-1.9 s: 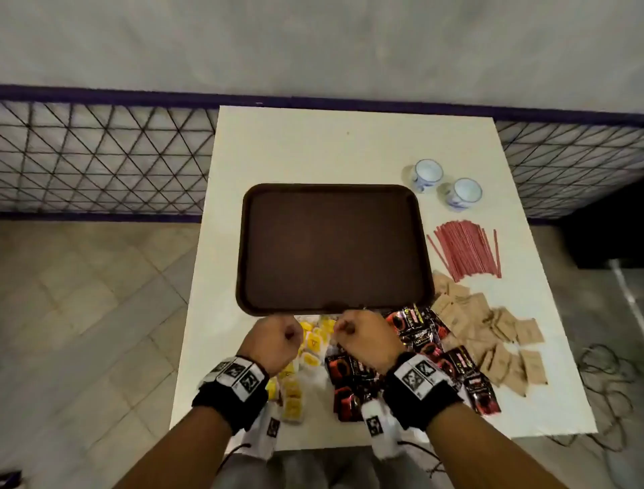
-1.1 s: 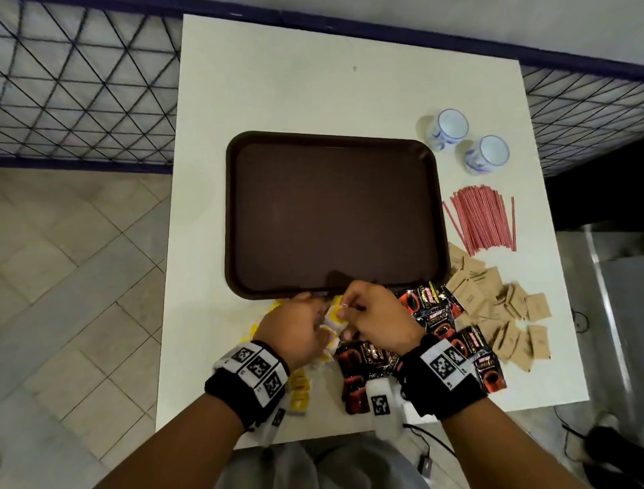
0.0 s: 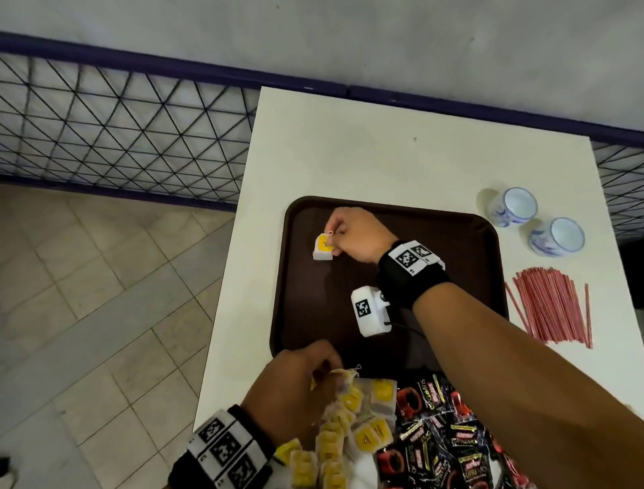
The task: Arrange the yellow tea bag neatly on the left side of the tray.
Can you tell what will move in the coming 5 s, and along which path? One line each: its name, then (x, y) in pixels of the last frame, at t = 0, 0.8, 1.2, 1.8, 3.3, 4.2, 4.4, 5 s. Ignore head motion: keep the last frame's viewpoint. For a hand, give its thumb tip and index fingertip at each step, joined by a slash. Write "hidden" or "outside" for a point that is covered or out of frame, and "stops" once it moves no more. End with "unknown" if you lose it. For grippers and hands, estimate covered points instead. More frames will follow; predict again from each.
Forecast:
yellow tea bag: (323, 246) (304, 198) (306, 188) stops
yellow tea bag: (342, 377) (297, 239) (302, 211) (304, 197) stops
yellow tea bag: hidden hidden hidden hidden (284, 380) (300, 230) (304, 220) (303, 207)
yellow tea bag: hidden hidden hidden hidden (306, 400) (321, 347) (325, 291) (304, 232)
left hand: (343, 379)/(338, 374) (295, 237)/(296, 234) (303, 213)/(299, 207) (303, 203)/(296, 187) (298, 392)/(293, 387) (301, 230)/(303, 227) (306, 223)/(308, 215) (303, 211)/(304, 200)
right hand: (332, 238)/(328, 237) (309, 187)/(304, 189) (343, 224)/(342, 220) (368, 389)/(364, 387) (302, 403)/(310, 390) (331, 345)/(328, 343) (330, 290)/(328, 287) (311, 233)/(312, 232)

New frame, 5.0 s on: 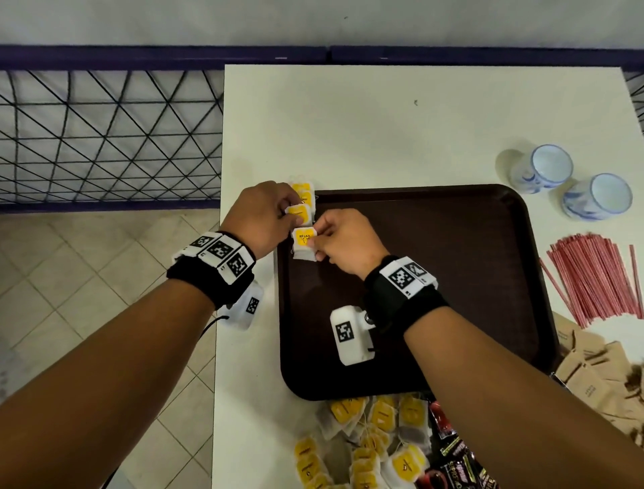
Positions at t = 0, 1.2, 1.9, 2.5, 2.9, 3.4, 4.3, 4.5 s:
yellow tea bag: (304, 242) (299, 227) stops
yellow tea bag: (345, 411) (345, 411) (353, 414) (354, 416) (357, 424) (356, 424) (321, 325) (302, 281)
yellow tea bag: (382, 414) (382, 414) (387, 416) (395, 419) (410, 397) (409, 386) (379, 352) (349, 322)
left hand: (300, 218)/(299, 205) (339, 361)/(341, 356) (349, 435)/(353, 407) (352, 438)/(347, 414) (354, 441)/(364, 397) (368, 432)/(368, 413) (320, 323)/(333, 316) (308, 282)/(315, 275)
right hand: (313, 242)/(314, 240) (378, 400)/(380, 394) (391, 433)/(398, 438) (396, 431)/(418, 430) (405, 407)/(414, 376) (409, 384)/(417, 384) (381, 349)/(381, 345) (355, 322)/(356, 321)

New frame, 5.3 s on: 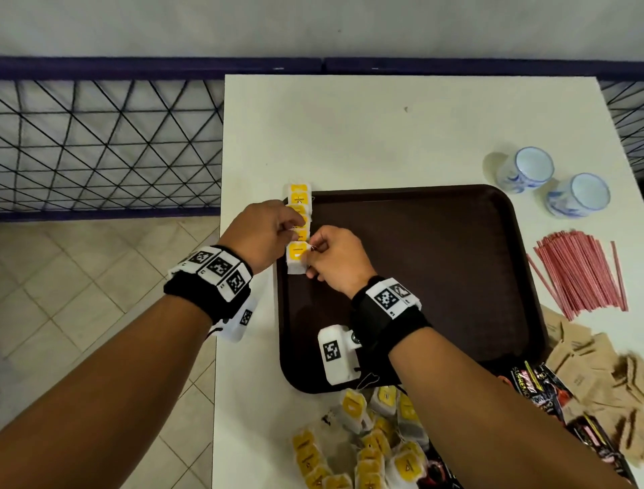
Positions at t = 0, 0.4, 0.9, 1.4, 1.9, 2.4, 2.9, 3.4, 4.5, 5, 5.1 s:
yellow tea bag: (298, 256) (294, 247) (291, 237) (294, 243) stops
yellow tea bag: (304, 440) (304, 440) (304, 440) (304, 440) (302, 432) (319, 447) (328, 440) (293, 302) (296, 249) stops
yellow tea bag: (352, 405) (352, 405) (352, 405) (352, 405) (353, 402) (378, 396) (394, 379) (367, 357) (302, 273) (296, 270) (297, 270)
left hand: (295, 234)/(303, 223) (284, 225)/(294, 216) (270, 248)/(276, 238) (319, 403)/(315, 398) (316, 458)/(311, 422) (319, 453)/(322, 444) (344, 457)/(336, 454) (294, 301)/(298, 299) (295, 252)/(300, 239) (289, 251)/(295, 236) (285, 246)/(292, 236)
right hand: (307, 259)/(308, 254) (302, 245)/(306, 236) (306, 227)/(297, 230) (365, 359)/(372, 363) (349, 402)/(365, 414) (376, 395)/(383, 398) (401, 387)/(409, 388) (369, 355)/(373, 354) (306, 270)/(305, 274) (297, 266)/(303, 260) (298, 266)/(305, 259)

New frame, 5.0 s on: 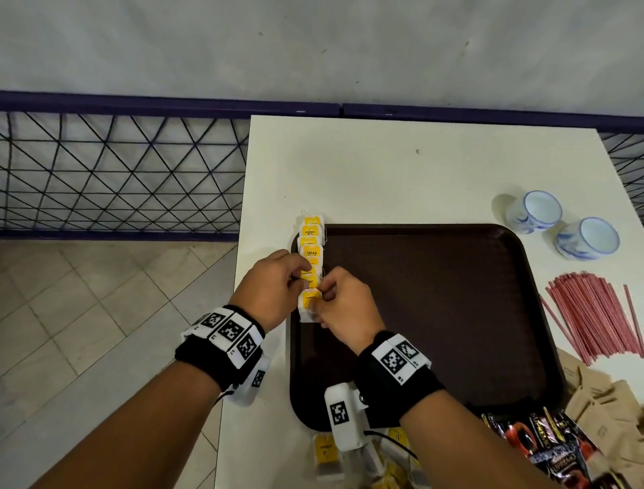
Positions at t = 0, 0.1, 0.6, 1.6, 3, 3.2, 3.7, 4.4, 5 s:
yellow tea bag: (326, 453) (326, 453) (326, 453) (326, 453) (330, 484) (321, 487) (299, 380) (311, 332) (312, 317)
yellow tea bag: hidden hidden hidden (420, 446) (435, 470) (446, 480) (435, 441) (359, 374) (323, 355)
left hand: (303, 283)/(310, 269) (300, 278)/(307, 269) (310, 334)/(312, 293) (298, 417)/(293, 412) outside/(342, 474) outside/(334, 484) (326, 399)/(304, 383) (314, 329)/(320, 323) (314, 315)/(319, 306)
right hand: (311, 299)/(318, 293) (312, 299)/(319, 292) (332, 259)/(316, 257) (377, 355)/(369, 347) (421, 466)/(435, 461) (433, 475)/(448, 480) (437, 441)/(434, 438) (368, 366)/(362, 368) (327, 346)/(328, 346)

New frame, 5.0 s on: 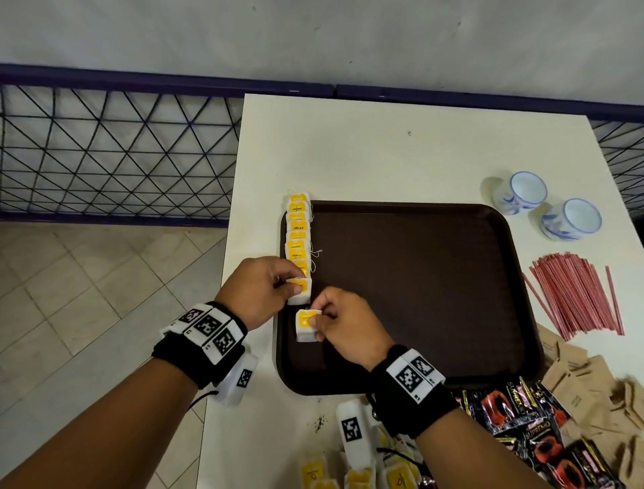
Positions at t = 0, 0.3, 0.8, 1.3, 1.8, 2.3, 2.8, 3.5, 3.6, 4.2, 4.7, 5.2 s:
yellow tea bag: (308, 325) (300, 307) (297, 300) stops
yellow tea bag: (377, 407) (377, 407) (377, 407) (377, 407) (371, 407) (374, 406) (375, 415) (370, 400) (367, 389) (315, 322) (300, 309) (297, 301)
yellow tea bag: (353, 423) (353, 423) (353, 423) (353, 423) (351, 424) (352, 421) (348, 427) (317, 404) (315, 399) (296, 361) (298, 343) (299, 331)
left hand: (300, 287)/(305, 278) (297, 283)/(303, 269) (293, 276)/(301, 265) (289, 372)/(291, 370) (350, 443)/(349, 408) (352, 437)/(351, 408) (343, 440)/(354, 419) (329, 409)/(339, 406) (326, 406)/(338, 403) (296, 359)/(306, 345) (294, 347)/(303, 337) (286, 342)/(303, 324)
right hand: (312, 317)/(312, 317) (306, 304)/(307, 304) (304, 295)/(308, 289) (376, 396)/(372, 386) (380, 426)/(375, 404) (374, 417)/(378, 402) (375, 428)/(381, 412) (379, 402)/(385, 400) (378, 389)/(380, 389) (318, 319)/(312, 318) (304, 310)/(307, 305) (299, 306)/(310, 291)

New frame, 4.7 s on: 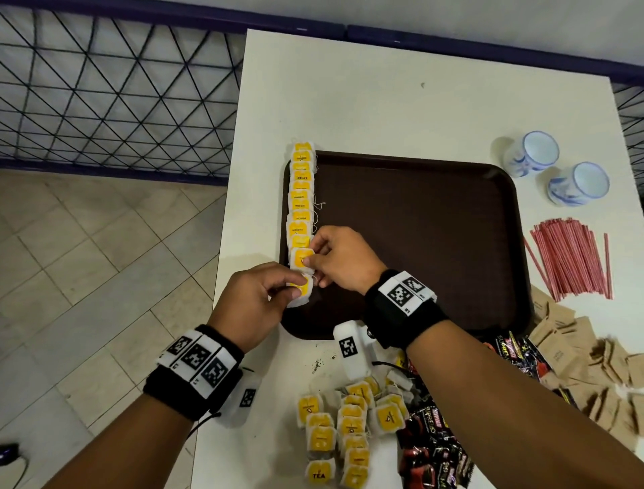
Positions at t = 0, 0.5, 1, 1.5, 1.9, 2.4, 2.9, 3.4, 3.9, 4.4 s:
yellow tea bag: (300, 289) (301, 279) (296, 266) (300, 274) stops
yellow tea bag: hidden hidden hidden (351, 413) (351, 413) (355, 409) (358, 406) (358, 410) (368, 413) (312, 313)
yellow tea bag: hidden hidden (390, 390) (389, 404) (389, 415) (389, 405) (403, 370) (398, 365) (403, 354) (373, 332)
left hand: (296, 292)/(306, 283) (288, 288)/(305, 271) (287, 277)/(293, 258) (332, 414)/(333, 403) (342, 421)/(337, 416) (355, 425)/(356, 403) (358, 413)/(365, 398) (354, 412)/(351, 404) (366, 432)/(357, 424) (312, 307)/(309, 302)
right hand: (306, 259)/(310, 254) (302, 255)/(313, 241) (324, 240)/(330, 236) (381, 406)/(376, 388) (384, 418)/(374, 395) (390, 396)/(388, 393) (407, 362)/(407, 362) (405, 364)/(409, 361) (416, 350)/(419, 349) (378, 330)/(377, 328)

